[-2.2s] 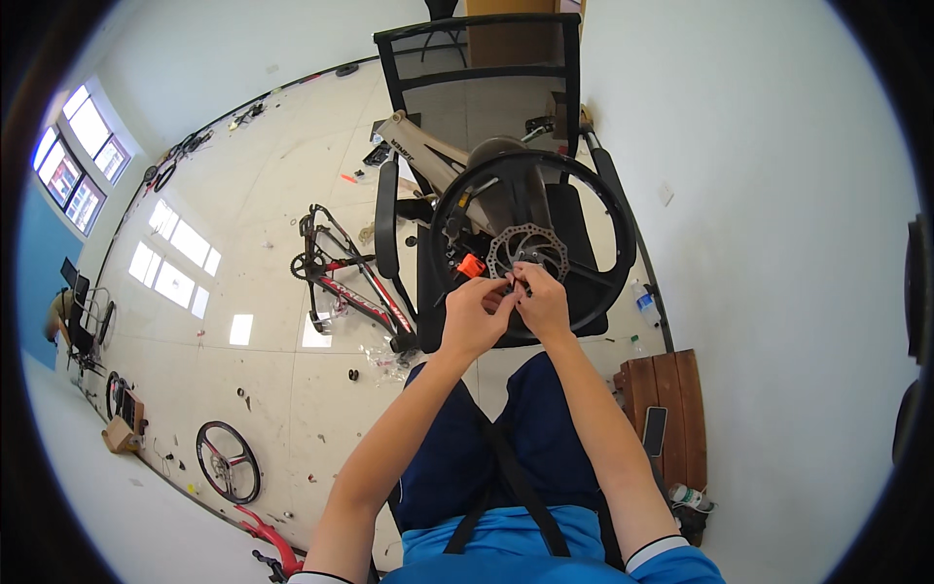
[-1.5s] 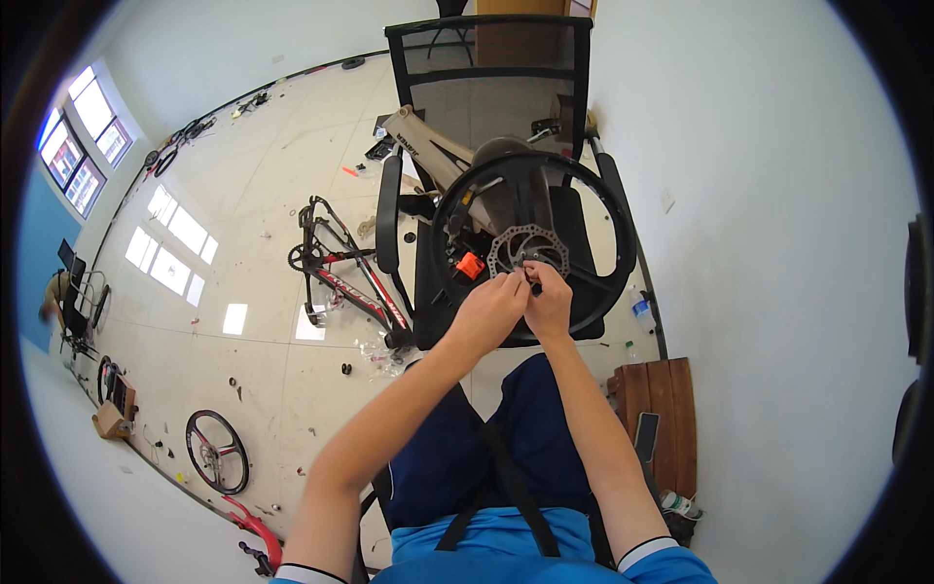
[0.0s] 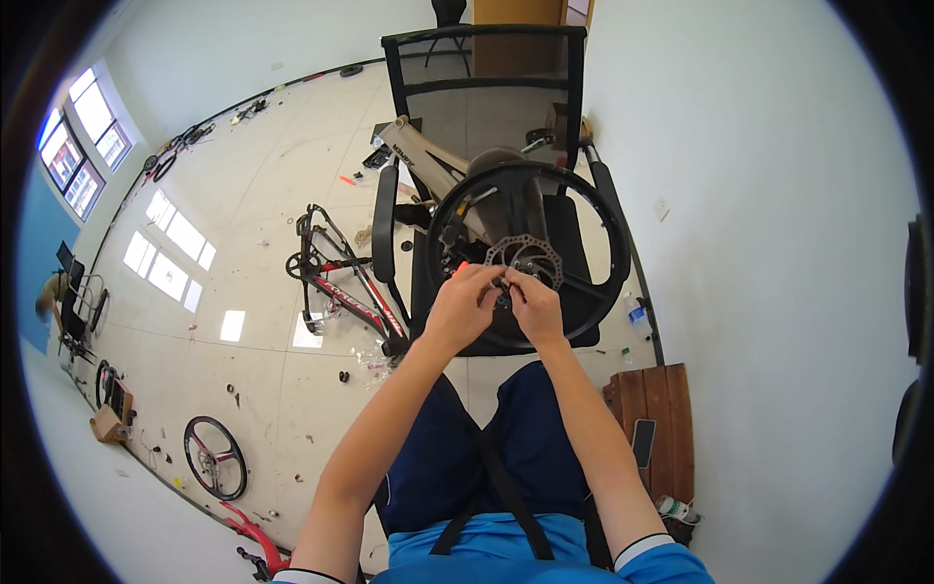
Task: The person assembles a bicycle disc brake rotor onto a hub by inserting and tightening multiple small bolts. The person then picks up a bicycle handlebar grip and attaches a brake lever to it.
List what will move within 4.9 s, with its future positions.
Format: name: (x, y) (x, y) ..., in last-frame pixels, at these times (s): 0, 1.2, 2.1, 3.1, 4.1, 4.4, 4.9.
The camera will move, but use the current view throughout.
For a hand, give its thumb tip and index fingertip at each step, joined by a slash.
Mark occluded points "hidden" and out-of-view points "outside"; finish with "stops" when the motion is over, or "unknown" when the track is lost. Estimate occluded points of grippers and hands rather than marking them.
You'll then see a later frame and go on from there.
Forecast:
black L-shaped hex key: (504, 286) (541, 282) (536, 270) (536, 300) (531, 236) (516, 238) (543, 253)
left hand: (496, 290)/(499, 277) (520, 285)/(521, 273) (520, 275)/(520, 270) stops
right hand: (512, 284)/(510, 276) (550, 289)/(554, 284) (546, 267)/(558, 261) (538, 321)/(544, 321) (540, 220)/(538, 215) (522, 219)/(519, 210) (560, 246)/(567, 237)

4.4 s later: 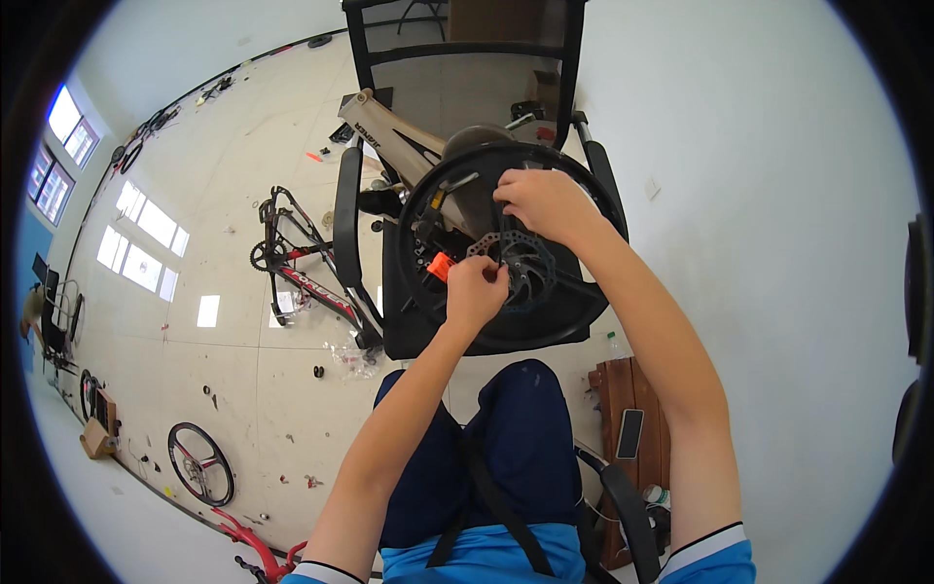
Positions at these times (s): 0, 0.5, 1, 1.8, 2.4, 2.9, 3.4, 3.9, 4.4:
black L-shaped hex key: (502, 231) (533, 248) (541, 269) (503, 324) hidden hidden (496, 339) (479, 399) (477, 395)
left hand: (504, 268)/(495, 272) (504, 270)/(499, 270) (499, 268)/(499, 262) (468, 404)/(474, 395) (484, 321)/(476, 314) (474, 314)/(472, 312) (454, 380)/(455, 380) (460, 384)/(467, 382) (452, 379)/(459, 376)
right hand: (510, 211)/(506, 200) (553, 242)/(562, 231) (559, 274)/(570, 272) (500, 340)/(511, 346) (515, 362)/(518, 353) (493, 314)/(492, 317) (495, 324)/(496, 317) (474, 390)/(470, 383) (473, 391)/(467, 386)

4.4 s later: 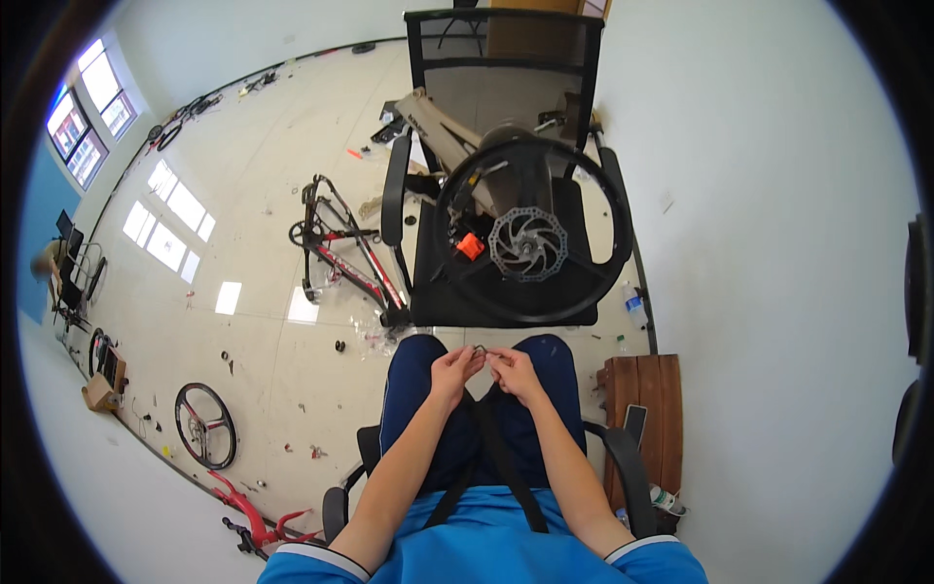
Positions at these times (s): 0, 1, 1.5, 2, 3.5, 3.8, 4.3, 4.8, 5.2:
black L-shaped hex key: (490, 364) (488, 363) (488, 360) (529, 297) (541, 320) (567, 294) (562, 287) (547, 276) (541, 275)
small rotor bolt: (479, 349) (474, 351) (477, 352) (530, 280) (523, 265) (521, 265) (524, 265) stops
left hand: (469, 348)/(475, 347) (465, 348)/(473, 350) (465, 342)/(475, 346) (524, 274)/(526, 279) (521, 265)/(521, 263) (523, 267)/(524, 264) stops
right hand: (488, 358)/(483, 356) (483, 360)/(477, 358) (483, 361)/(479, 356) (529, 303)/(526, 297) (541, 319)/(530, 323) (564, 292)/(557, 292) (554, 283)/(553, 277) (544, 279)/(545, 272) (537, 277)/(540, 269)

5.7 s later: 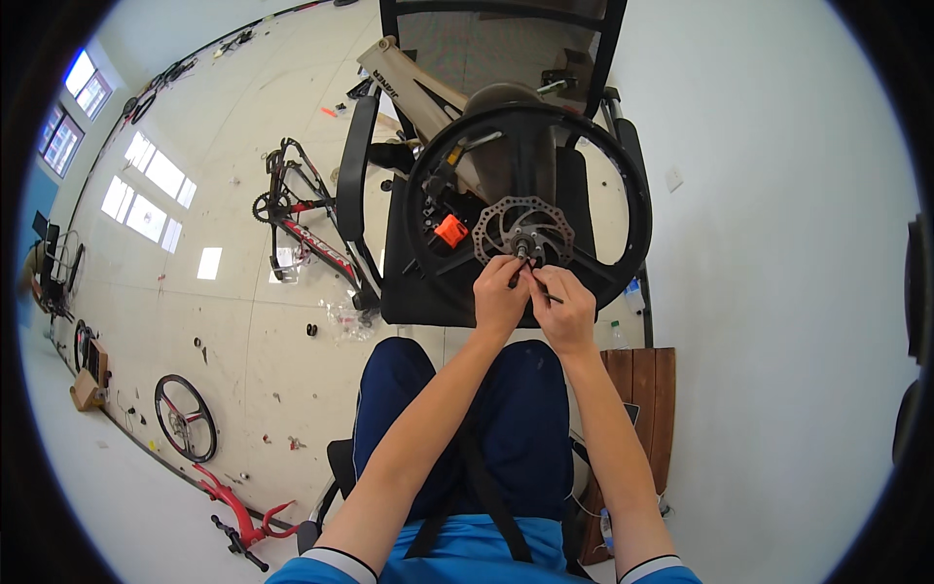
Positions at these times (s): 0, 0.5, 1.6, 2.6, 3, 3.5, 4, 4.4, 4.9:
black L-shaped hex key: (543, 288) (530, 286) (537, 299) (535, 301) (526, 292) (507, 290) (512, 303) stops
left hand: (524, 269)/(525, 255) (521, 271)/(523, 256) (523, 278)/(532, 258) (523, 281)/(525, 264) (519, 279)/(526, 262) (519, 285)/(523, 263) (513, 321)/(512, 302) (494, 319)/(508, 301) (500, 321)/(511, 309)
right hand: (531, 276)/(538, 271) (528, 277)/(532, 272) (528, 291)/(526, 280) (530, 292)/(524, 278) (526, 291)/(530, 280) (524, 295)/(518, 284) (521, 291)/(516, 282) (516, 291)/(516, 282) (519, 297)/(519, 290)

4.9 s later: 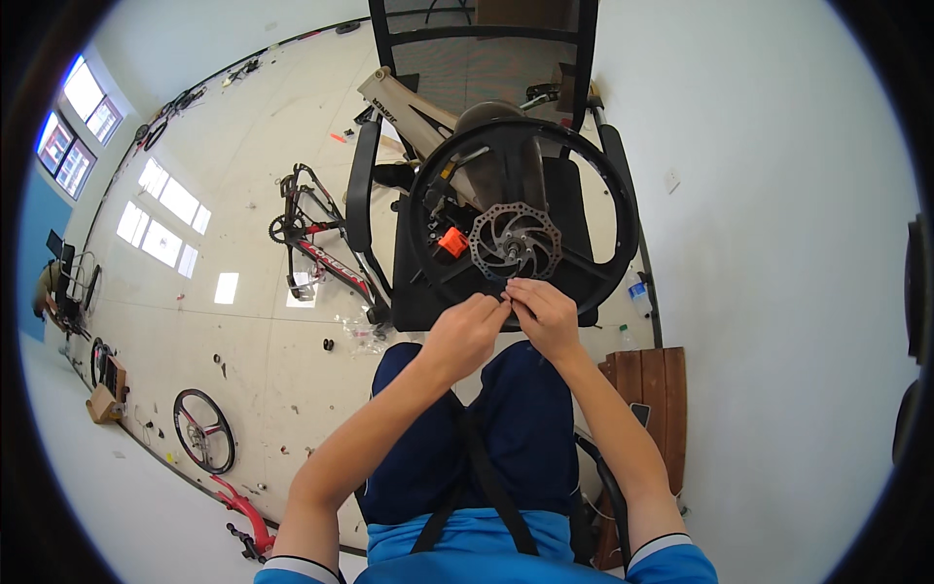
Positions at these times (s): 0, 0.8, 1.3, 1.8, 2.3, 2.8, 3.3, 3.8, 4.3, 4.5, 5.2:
black L-shaped hex key: (506, 298) (540, 297) (537, 268) (542, 257) (543, 274) (543, 273) (547, 276) (545, 277) (541, 272) (546, 286) (546, 275)
small rotor bolt: hidden hidden hidden hidden hidden hidden hidden (489, 307) (507, 266) stops
left hand: (496, 319)/(505, 307) (513, 288)/(514, 280) (516, 271)/(515, 265) (519, 272)/(520, 265) (517, 272)/(519, 267) (487, 307)/(484, 296) (493, 302)/(493, 295) (487, 312)/(485, 307) (503, 270)/(501, 265) stops
right hand: (513, 297)/(513, 290) (544, 307)/(547, 298) (557, 269)/(557, 261) (560, 254)/(567, 244) (558, 280)/(574, 283) (551, 277)/(565, 278) (552, 277)/(565, 282) (556, 278)/(568, 289) (552, 271)/(558, 276) (558, 289)/(567, 296) (533, 274)/(531, 270)

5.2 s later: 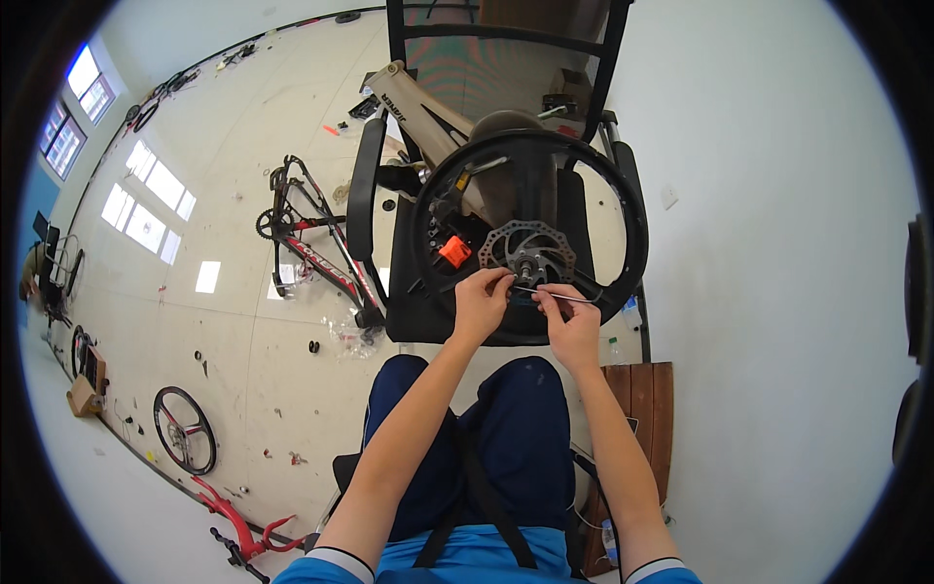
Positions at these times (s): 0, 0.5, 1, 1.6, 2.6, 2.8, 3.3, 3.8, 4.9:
black L-shaped hex key: (555, 295) (553, 298) (529, 307) (519, 287) (510, 292) (514, 290) (510, 302) (516, 305) (520, 312)
left hand: (509, 278)/(509, 275) (510, 279)/(511, 276) (514, 292)/(515, 275) (510, 290)/(515, 275) (517, 288)/(516, 276) (517, 289)/(519, 276) (514, 290)/(519, 275) (511, 289)/(516, 275) (507, 297)/(511, 281)
right hand: (542, 293)/(539, 289) (531, 293)/(533, 285) (522, 297)/(518, 290) (522, 296)/(529, 297) (524, 305)/(515, 294) (527, 307)/(518, 296) (518, 302)/(519, 295) (512, 296)/(510, 285) (512, 304)/(513, 293)

